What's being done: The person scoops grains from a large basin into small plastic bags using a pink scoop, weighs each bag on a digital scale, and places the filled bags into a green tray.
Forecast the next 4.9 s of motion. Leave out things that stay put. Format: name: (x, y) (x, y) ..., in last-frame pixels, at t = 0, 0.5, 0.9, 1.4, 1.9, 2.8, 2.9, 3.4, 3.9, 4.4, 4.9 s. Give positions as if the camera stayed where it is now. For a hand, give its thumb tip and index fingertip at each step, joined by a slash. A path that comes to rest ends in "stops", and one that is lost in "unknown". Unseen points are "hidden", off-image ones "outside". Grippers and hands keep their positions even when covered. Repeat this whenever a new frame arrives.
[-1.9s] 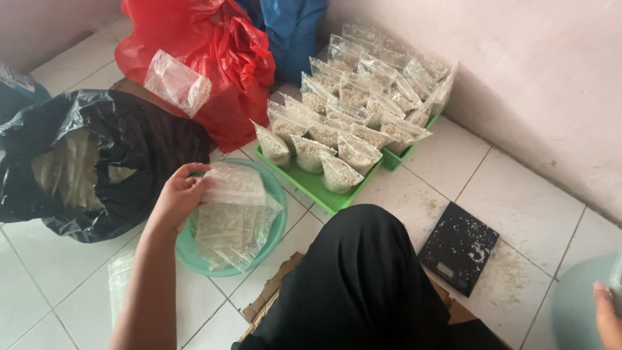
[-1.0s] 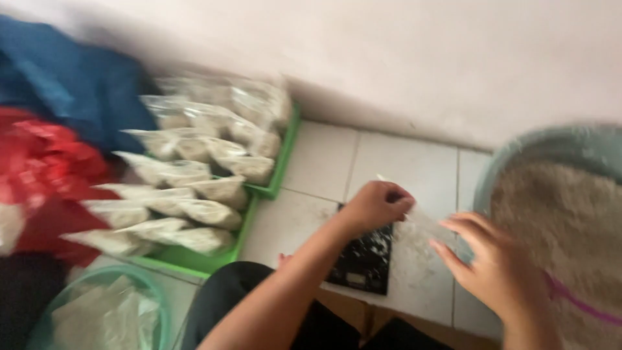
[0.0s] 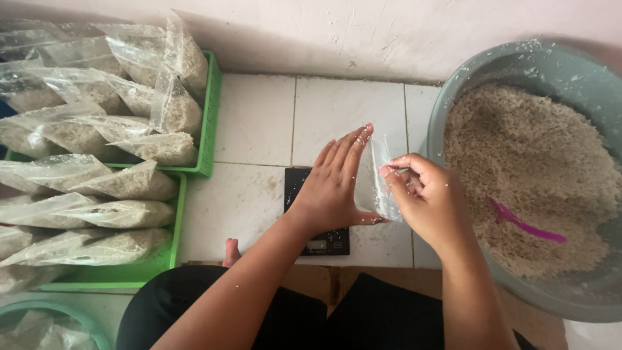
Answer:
small clear plastic bag: (383, 178) (378, 177) (372, 169) (373, 168) (386, 194) (396, 200) (396, 202) (405, 209) (442, 210) (434, 209) (435, 211)
pink plastic scoop: (515, 221) (515, 221) (515, 221) (515, 221) (515, 221) (534, 196) (527, 201) (491, 217) (518, 198) (498, 191) (463, 193)
left hand: (385, 223)/(369, 132) (379, 217)/(369, 137) (371, 190)/(366, 136) (375, 198)/(362, 139) (381, 221)/(387, 162) (403, 234)/(390, 170) (403, 234)/(391, 171) (408, 239)/(400, 179) (447, 244)/(440, 176) (435, 246)/(424, 177) (437, 250)/(424, 178)
right hand: (392, 179)/(388, 169) (390, 172)/(397, 154) (362, 188)/(374, 187) (368, 186)/(371, 191) (536, 171)/(547, 151) (557, 214)/(560, 229) (551, 215)/(557, 231) (509, 217)/(512, 232) (554, 214)/(557, 235) (540, 198)/(562, 227) (503, 190)/(539, 216)

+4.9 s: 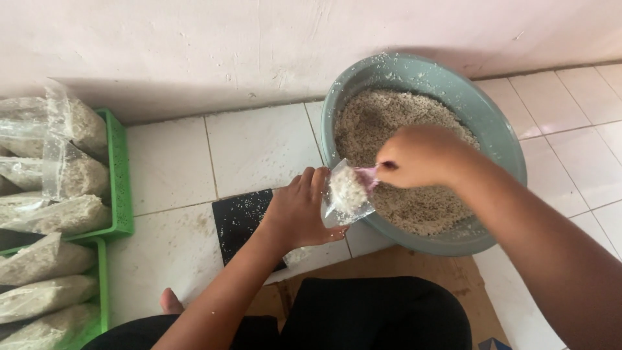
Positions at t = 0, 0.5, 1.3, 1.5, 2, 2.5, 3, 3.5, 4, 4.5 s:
small clear plastic bag: (340, 201) (334, 192) (336, 188) (339, 190) (337, 192) (341, 196) (342, 196) (333, 191) (334, 184) (341, 188)
pink plastic scoop: (360, 181) (363, 165) (384, 168) (385, 181) (400, 176) (400, 161) (375, 172) (347, 172) (413, 162) (391, 188)
left hand: (349, 233)/(326, 177) (346, 218)/(316, 167) (343, 217)/(318, 165) (344, 221)/(322, 168) (344, 220)/(323, 171) (343, 227)/(327, 175) (349, 224)/(327, 171) (342, 217)/(315, 167) (341, 213)/(315, 161) (344, 222)/(321, 165)
right hand: (384, 170)/(410, 182) (406, 162)/(426, 192) (395, 177)/(404, 180) (392, 180)/(400, 188) (419, 177)/(430, 194) (426, 160)/(433, 176) (399, 159)/(418, 175) (385, 176)/(400, 190) (438, 164)/(447, 175) (401, 184)/(410, 195)

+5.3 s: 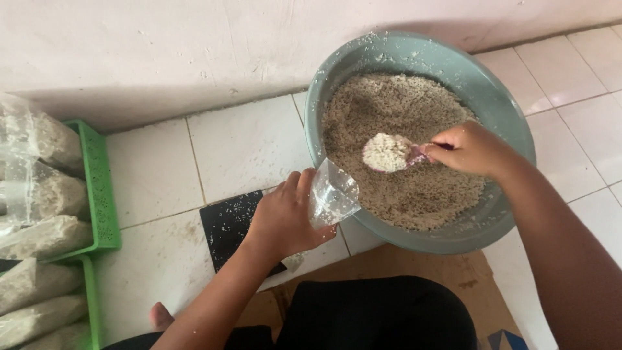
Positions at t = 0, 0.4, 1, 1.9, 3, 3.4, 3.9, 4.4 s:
small clear plastic bag: (331, 196) (329, 199) (317, 193) (327, 189) (325, 196) (321, 192) (315, 187) (314, 185)
pink plastic scoop: (401, 153) (374, 166) (340, 161) (363, 163) (375, 158) (351, 168) (347, 151) (355, 154)
left hand: (333, 230)/(313, 175) (337, 231)/(313, 173) (325, 221)/(297, 167) (328, 225)/(304, 166) (329, 229)/(308, 174) (331, 223)/(302, 172) (325, 216)/(293, 166) (326, 212)/(292, 160)
right hand: (426, 152)/(436, 169) (398, 155)/(419, 172) (380, 169)/(407, 184) (380, 163)/(392, 174) (403, 157)/(428, 176) (375, 162)/(401, 178) (385, 157)/(404, 181) (383, 149)/(423, 194)

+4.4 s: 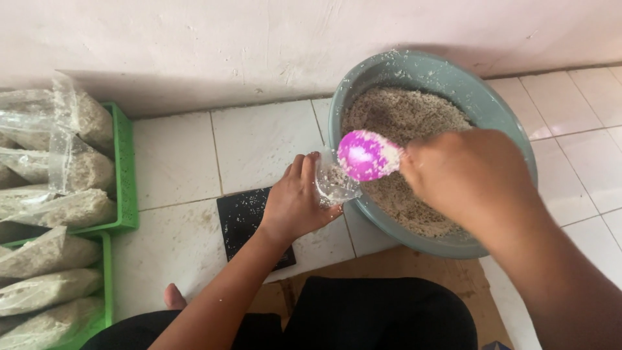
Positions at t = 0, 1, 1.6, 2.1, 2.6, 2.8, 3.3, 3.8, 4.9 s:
small clear plastic bag: (335, 182) (329, 172) (261, 220) (251, 225) (205, 240) (204, 239) (248, 217) (254, 222) (254, 219)
pink plastic scoop: (374, 157) (382, 161) (387, 163) stops
left hand: (344, 208)/(317, 156) (333, 207)/(314, 150) (270, 257)/(256, 195) (244, 220)/(229, 209) (181, 230)/(183, 224) (181, 234)/(185, 234) (231, 216)/(225, 219) (250, 211)/(228, 220) (230, 183)/(221, 209)
right hand: (410, 150)/(445, 192) (378, 142)/(388, 138) (280, 206)/(281, 209) (261, 209)/(264, 205) (213, 238)/(215, 222) (218, 234)/(217, 228) (265, 202)/(263, 206) (268, 202)/(275, 198) (318, 178)/(321, 182)

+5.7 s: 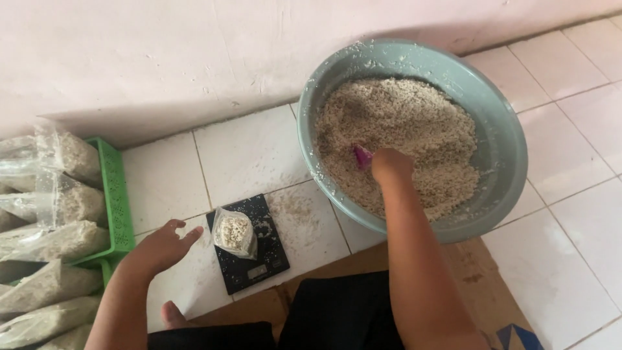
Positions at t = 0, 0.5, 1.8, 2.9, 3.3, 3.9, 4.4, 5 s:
pink plastic scoop: (363, 157) (359, 158) (350, 136) (260, 215) (246, 219) (239, 225) (242, 222) (250, 215)
left hand: (203, 228)/(184, 227) (203, 227)/(186, 228) (215, 215)/(203, 222) (225, 226)/(224, 228) (221, 228)/(222, 228) (219, 227)/(220, 226) (218, 227)/(213, 227) (202, 199)/(198, 215)
right hand: (380, 167)/(381, 170) (379, 167)/(377, 158) (384, 140)/(381, 149) (281, 203)/(300, 217) (266, 227)/(272, 238) (266, 224)/(269, 239) (278, 220)/(282, 241) (278, 210)/(283, 215)

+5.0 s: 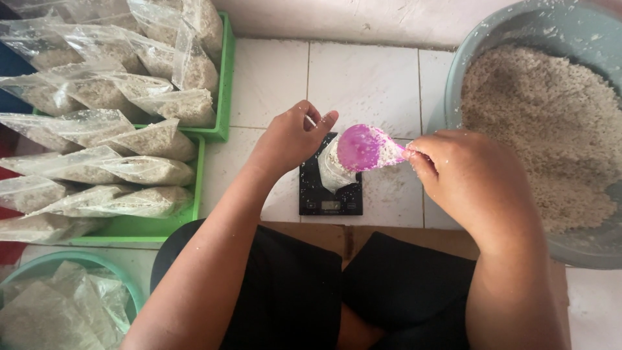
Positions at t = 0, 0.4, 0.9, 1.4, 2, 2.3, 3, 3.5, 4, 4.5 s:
small clear plastic bag: (334, 165) (334, 165) (334, 165) (334, 165) (334, 165) (334, 165) (345, 156) (350, 153) (346, 159) (346, 161)
pink plastic scoop: (373, 149) (372, 149) (405, 135) (520, 155) (471, 149) (477, 152) (494, 163) stops
left hand: (337, 114)/(318, 129) (337, 116)/(320, 131) (336, 115)/(320, 126) (331, 115)/(322, 117) (340, 121)/(324, 119) (312, 129)/(320, 111) (327, 166)/(341, 137) (334, 160)/(339, 139) (339, 161)/(336, 144) (342, 157)/(338, 153)
right hand: (417, 155)/(415, 162) (418, 154)/(418, 164) (459, 146)/(450, 148) (546, 186)/(542, 178) (489, 160)/(486, 158) (473, 114)/(471, 108) (373, 171)/(381, 172) (359, 176)/(362, 131) (359, 166)/(359, 149) (358, 160)/(359, 158)

